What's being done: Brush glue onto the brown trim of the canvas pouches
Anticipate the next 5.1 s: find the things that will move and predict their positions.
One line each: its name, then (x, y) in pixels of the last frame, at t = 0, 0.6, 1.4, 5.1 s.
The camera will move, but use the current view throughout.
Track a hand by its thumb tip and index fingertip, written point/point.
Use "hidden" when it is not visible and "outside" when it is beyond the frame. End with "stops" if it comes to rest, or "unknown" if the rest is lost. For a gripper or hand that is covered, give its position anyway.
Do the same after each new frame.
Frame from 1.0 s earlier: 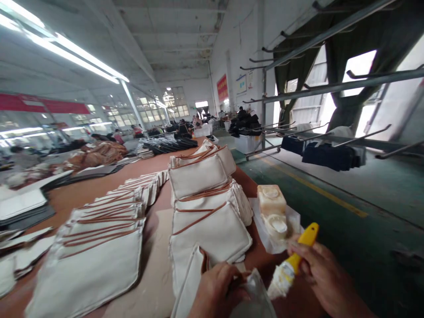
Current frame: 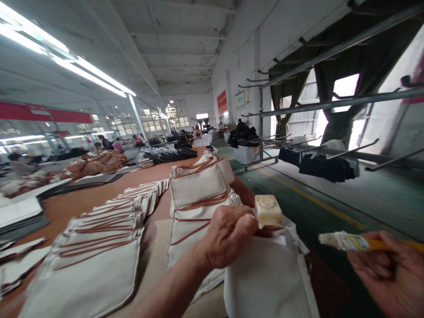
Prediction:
yellow-handled glue brush: (368, 243) (321, 247) (296, 249) (297, 245)
canvas pouch with brown trim: (268, 278) (214, 276) (224, 276) (147, 243)
canvas pouch with brown trim: (189, 250) (189, 250) (189, 250) (203, 245)
left hand: (253, 218)/(256, 241) (207, 245)/(203, 251) (228, 256)/(234, 258) (186, 229)/(189, 226)
right hand: (374, 235)/(381, 248) (327, 236)/(327, 245) (297, 234)/(299, 245) (298, 237)/(297, 244)

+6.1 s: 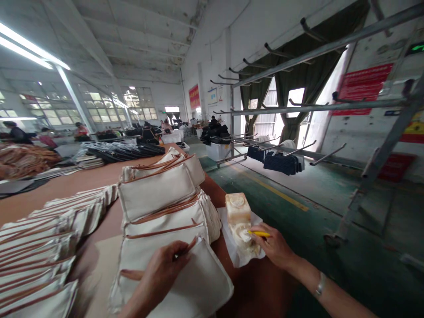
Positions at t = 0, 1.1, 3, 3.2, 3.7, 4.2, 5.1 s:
yellow-handled glue brush: (256, 233) (241, 254) (259, 224) (252, 228) (268, 241) (232, 256) (236, 266)
canvas pouch with brown trim: (185, 283) (194, 317) (182, 295) (193, 292) (193, 301) outside outside
left hand: (191, 253)/(191, 259) (207, 284)/(210, 288) (162, 267)/(159, 270) (182, 261)/(182, 264) (193, 261)/(193, 265) (206, 283)/(212, 282) outside
right hand: (254, 235)/(250, 234) (239, 244)/(238, 248) (254, 223)/(254, 227) (248, 227)/(247, 231) (262, 242)/(258, 242) (232, 244)/(232, 253) (234, 244)/(238, 257)

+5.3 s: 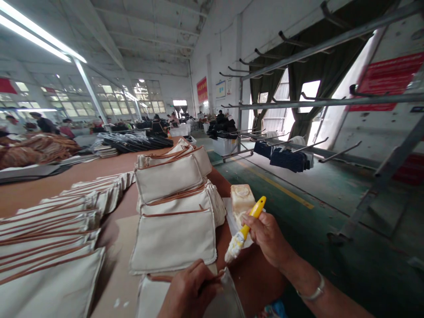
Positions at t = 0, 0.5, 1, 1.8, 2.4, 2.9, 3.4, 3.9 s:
yellow-handled glue brush: (245, 230) (257, 237) (268, 243) (274, 251) (280, 250) (276, 245) (255, 221) (255, 221)
canvas pouch with brown trim: (195, 299) outside (77, 265) stops
canvas pouch with brown trim: (174, 241) (174, 241) (174, 241) (176, 243) (176, 242) (175, 245) (185, 257) (195, 267)
left hand: (212, 284)/(207, 290) (64, 295)/outside (110, 235)/(112, 231) (194, 225)/(201, 220) (202, 223)/(206, 225) (203, 223)/(206, 221) (205, 235)/(206, 239) (215, 249)/(215, 256)

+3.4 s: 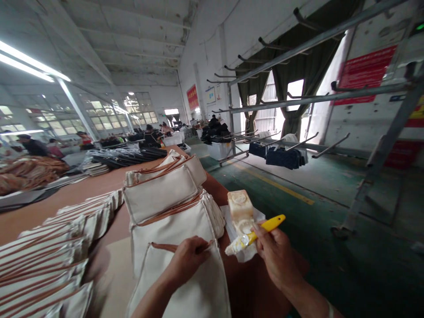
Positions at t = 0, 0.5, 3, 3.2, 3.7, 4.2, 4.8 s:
yellow-handled glue brush: (255, 234) (253, 236) hidden (245, 235) (247, 238) (258, 237) (259, 267)
canvas pouch with brown trim: (182, 284) (192, 298) (202, 291) (207, 299) (208, 316) outside outside
left hand: (204, 254)/(205, 258) (215, 270)/(216, 279) (201, 256)/(198, 261) (210, 268)/(210, 269) (220, 291)/(222, 292) (218, 295)/(217, 297) (217, 317)/outside
right hand: (256, 226)/(257, 236) (245, 230)/(243, 237) unknown

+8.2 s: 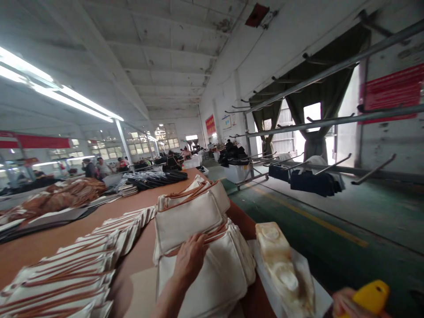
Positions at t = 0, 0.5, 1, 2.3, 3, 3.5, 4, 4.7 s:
yellow-handled glue brush: hidden hidden (361, 308) (316, 296) (301, 263) (323, 293) (300, 304) (294, 306)
canvas pouch with brown trim: (202, 278) (195, 273) (216, 298) outside outside outside outside outside
left hand: (204, 246)/(208, 240) (223, 247)/(221, 237) (234, 269)/(233, 275) outside unknown

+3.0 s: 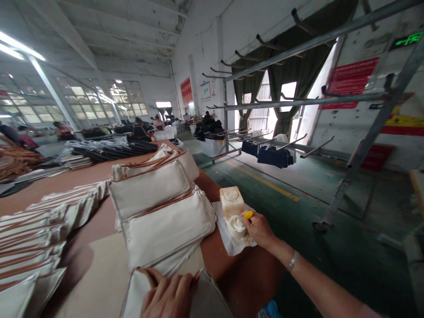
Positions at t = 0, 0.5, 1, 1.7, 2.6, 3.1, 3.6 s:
yellow-handled glue brush: (246, 216) (256, 234) (234, 245) (230, 247) (272, 225) (246, 245) (221, 229)
canvas pouch with brown trim: (172, 302) (163, 303) outside outside (164, 288) (177, 285) (185, 297)
right hand: (243, 216)/(242, 220) (253, 235)/(250, 237) (231, 235)/(234, 244) (227, 236)/(230, 247) (274, 211)/(274, 220) (249, 231)/(253, 243) (222, 218)/(223, 228)

